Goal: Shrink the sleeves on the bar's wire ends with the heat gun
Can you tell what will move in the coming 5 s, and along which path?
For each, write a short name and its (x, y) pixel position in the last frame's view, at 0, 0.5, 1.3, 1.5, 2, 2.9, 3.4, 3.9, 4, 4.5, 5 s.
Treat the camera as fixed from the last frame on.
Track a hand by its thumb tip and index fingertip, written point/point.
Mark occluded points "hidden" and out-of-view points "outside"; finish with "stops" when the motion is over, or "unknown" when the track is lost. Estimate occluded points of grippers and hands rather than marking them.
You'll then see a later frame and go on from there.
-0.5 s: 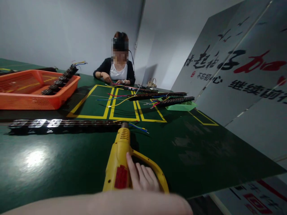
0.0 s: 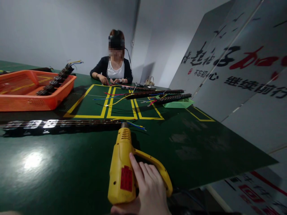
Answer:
yellow heat gun: (124, 167) (126, 172) (113, 163) (111, 162) (126, 161) (121, 161) (107, 161) (116, 160) (120, 160) (135, 161) (126, 162)
long black bar with colored wires: (61, 127) (61, 127) (53, 125) (51, 125) (51, 125) (53, 125) (53, 125) (55, 125) stops
right hand: (109, 213)/(132, 153) (111, 214)/(133, 152) (91, 208)/(122, 148) (89, 208)/(120, 147) (110, 205)/(134, 150) (119, 194)/(129, 151) (92, 202)/(113, 155) (99, 205)/(125, 147) (104, 205)/(128, 150) (125, 195)/(145, 153) (110, 209)/(135, 151)

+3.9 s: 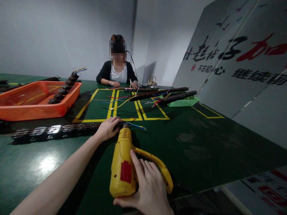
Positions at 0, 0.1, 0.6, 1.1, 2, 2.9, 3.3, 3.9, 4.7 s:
yellow heat gun: (124, 162) (128, 162) (143, 162) (134, 164) (117, 163) (138, 164) (138, 164) (114, 163) (129, 163)
left hand: (119, 127)/(122, 122) (119, 127)/(122, 122) (119, 126)/(123, 124) (121, 127)/(126, 117) (121, 128)/(123, 124) stops
right hand: (111, 207)/(132, 150) (115, 207)/(136, 151) (135, 197)/(152, 154) (121, 211)/(142, 153) (100, 206)/(125, 151) (128, 204)/(146, 155) (126, 199)/(148, 154) (92, 205)/(124, 151) (115, 206)/(138, 154)

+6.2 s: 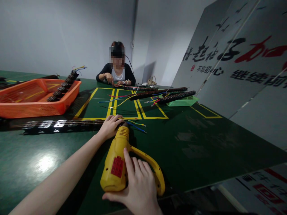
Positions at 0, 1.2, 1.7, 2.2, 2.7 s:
yellow heat gun: (118, 159) (121, 155) (114, 155) (126, 160) (138, 162)
long black bar with colored wires: (71, 125) (69, 125) (64, 129) stops
right hand: (98, 203)/(126, 148) (104, 191)/(131, 146) (91, 195)/(122, 145) (113, 200)/(136, 149) (148, 188)/(156, 166)

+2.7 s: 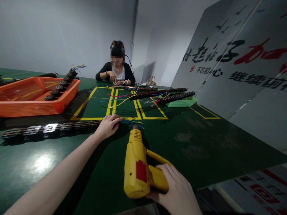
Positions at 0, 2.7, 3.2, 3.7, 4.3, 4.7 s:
yellow heat gun: (137, 162) (135, 163) (119, 159) (111, 158) (128, 162) (135, 162)
long black bar with colored wires: (61, 129) (81, 126) (81, 126) (81, 126) (69, 125) (65, 126)
right hand: (148, 189)/(156, 167) (146, 184)/(156, 172) (126, 179)/(140, 168) (113, 182)/(132, 169) (139, 185)/(150, 172) (145, 185)/(156, 173)

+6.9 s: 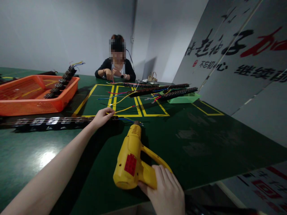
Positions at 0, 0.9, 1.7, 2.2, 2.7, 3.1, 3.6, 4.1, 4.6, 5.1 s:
yellow heat gun: (130, 157) (108, 160) (106, 157) (110, 153) (111, 150) (117, 149) (134, 146) (122, 149) (105, 152) (105, 152)
right hand: (140, 181)/(152, 168) (116, 181)/(130, 166) (118, 173)/(119, 161) (124, 170)/(123, 157) (125, 167)/(124, 154) (130, 166)/(129, 153) (148, 163)/(144, 149) (136, 168)/(133, 153) (118, 170)/(117, 156) (95, 197)/(117, 158)

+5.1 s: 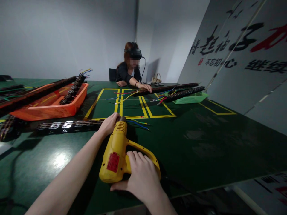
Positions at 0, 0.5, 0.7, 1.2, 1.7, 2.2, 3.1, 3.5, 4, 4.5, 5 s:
yellow heat gun: (115, 153) (127, 149) (135, 147) (133, 148) (114, 152) (116, 151) (135, 147) (116, 152) (113, 153) (130, 148) (135, 147)
left hand: (120, 120)/(120, 119) (120, 118)/(120, 119) (120, 118)/(120, 119) (120, 118)/(120, 119) (120, 119)/(120, 120) (120, 120)/(119, 119) (118, 118)/(120, 118) (118, 115)/(120, 119) (115, 112)/(119, 118) (116, 111)/(119, 118) (120, 116)/(120, 119)
right hand: (108, 195)/(126, 159) (125, 184)/(138, 155) (131, 180)/(145, 154) (128, 177)/(144, 153) (104, 189)/(126, 155) (110, 189)/(128, 157) (130, 174)/(145, 150) (106, 187)/(127, 154) (106, 190)/(125, 156) (127, 179)/(141, 151) (130, 176)/(146, 150)

